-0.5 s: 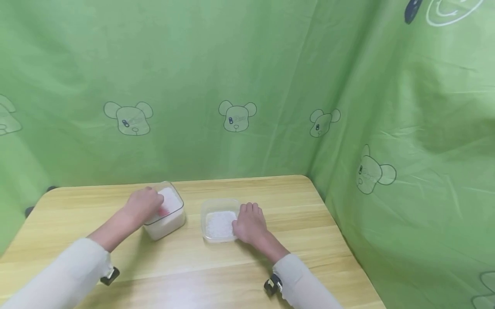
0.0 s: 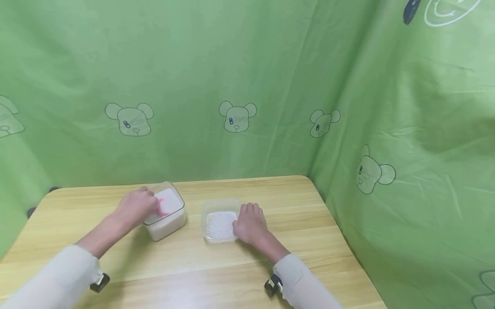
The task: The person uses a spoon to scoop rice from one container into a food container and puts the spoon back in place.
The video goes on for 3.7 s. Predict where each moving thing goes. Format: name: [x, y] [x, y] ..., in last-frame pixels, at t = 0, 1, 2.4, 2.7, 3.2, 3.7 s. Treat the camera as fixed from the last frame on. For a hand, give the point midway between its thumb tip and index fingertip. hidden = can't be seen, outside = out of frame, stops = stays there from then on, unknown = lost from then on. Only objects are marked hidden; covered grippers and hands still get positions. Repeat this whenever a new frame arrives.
pink plastic scoop: [164, 207] [162, 206] [159, 202] [160, 200] [168, 197] [176, 197]
left hand: [170, 210] [162, 206] [158, 203] [160, 202] [167, 199] [176, 199]

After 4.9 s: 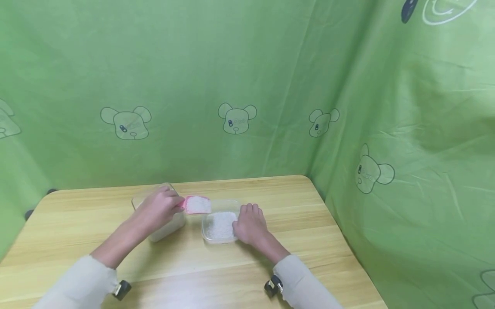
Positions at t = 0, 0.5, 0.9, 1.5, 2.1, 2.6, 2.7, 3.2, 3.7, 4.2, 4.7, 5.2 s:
pink plastic scoop: [195, 204] [197, 205] [200, 205] [204, 207] [211, 209] [215, 212] [215, 212] [215, 211] [213, 210] [208, 202] [195, 194] [182, 191]
left hand: [196, 205] [198, 205] [199, 204] [203, 206] [209, 205] [209, 204] [210, 204] [213, 204] [210, 203] [203, 198] [194, 194] [181, 191]

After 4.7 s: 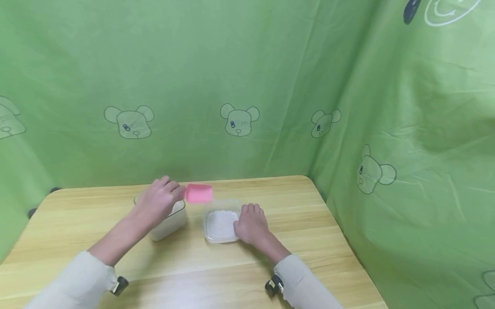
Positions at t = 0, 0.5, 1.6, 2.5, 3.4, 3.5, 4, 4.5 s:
pink plastic scoop: [197, 193] [184, 190] [165, 192] [157, 195] [150, 202] [150, 200] [152, 205] [156, 208]
left hand: [196, 193] [183, 190] [164, 193] [151, 193] [150, 195] [151, 195] [156, 199] [161, 201]

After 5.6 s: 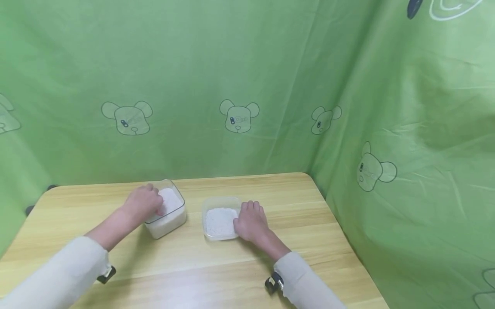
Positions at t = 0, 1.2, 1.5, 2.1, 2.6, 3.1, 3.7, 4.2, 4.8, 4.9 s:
left hand: [172, 209] [173, 207] [171, 204] [168, 204] [165, 203] [163, 202] [158, 201] stops

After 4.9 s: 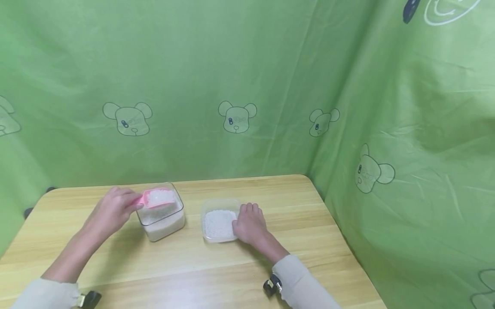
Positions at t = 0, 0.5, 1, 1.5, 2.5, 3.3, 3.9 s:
pink plastic scoop: [158, 199] [166, 198] [177, 197] [188, 197] [204, 205] [210, 205] [205, 213]
left hand: [156, 200] [164, 199] [176, 199] [189, 198] [206, 205] [210, 204] [199, 210]

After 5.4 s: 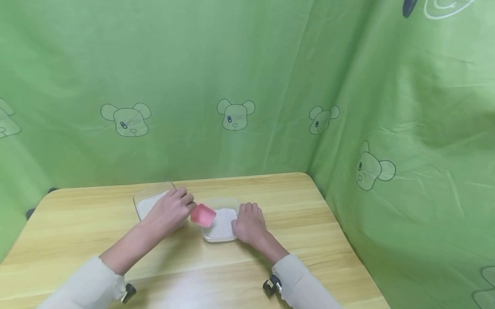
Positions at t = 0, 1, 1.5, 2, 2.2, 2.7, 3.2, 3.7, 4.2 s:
pink plastic scoop: [203, 215] [197, 206] [186, 199] [174, 196] [169, 196] [160, 197] [155, 198] [153, 200] [152, 206]
left hand: [201, 205] [194, 199] [183, 196] [170, 193] [166, 194] [159, 195] [153, 196] [150, 197] [151, 200]

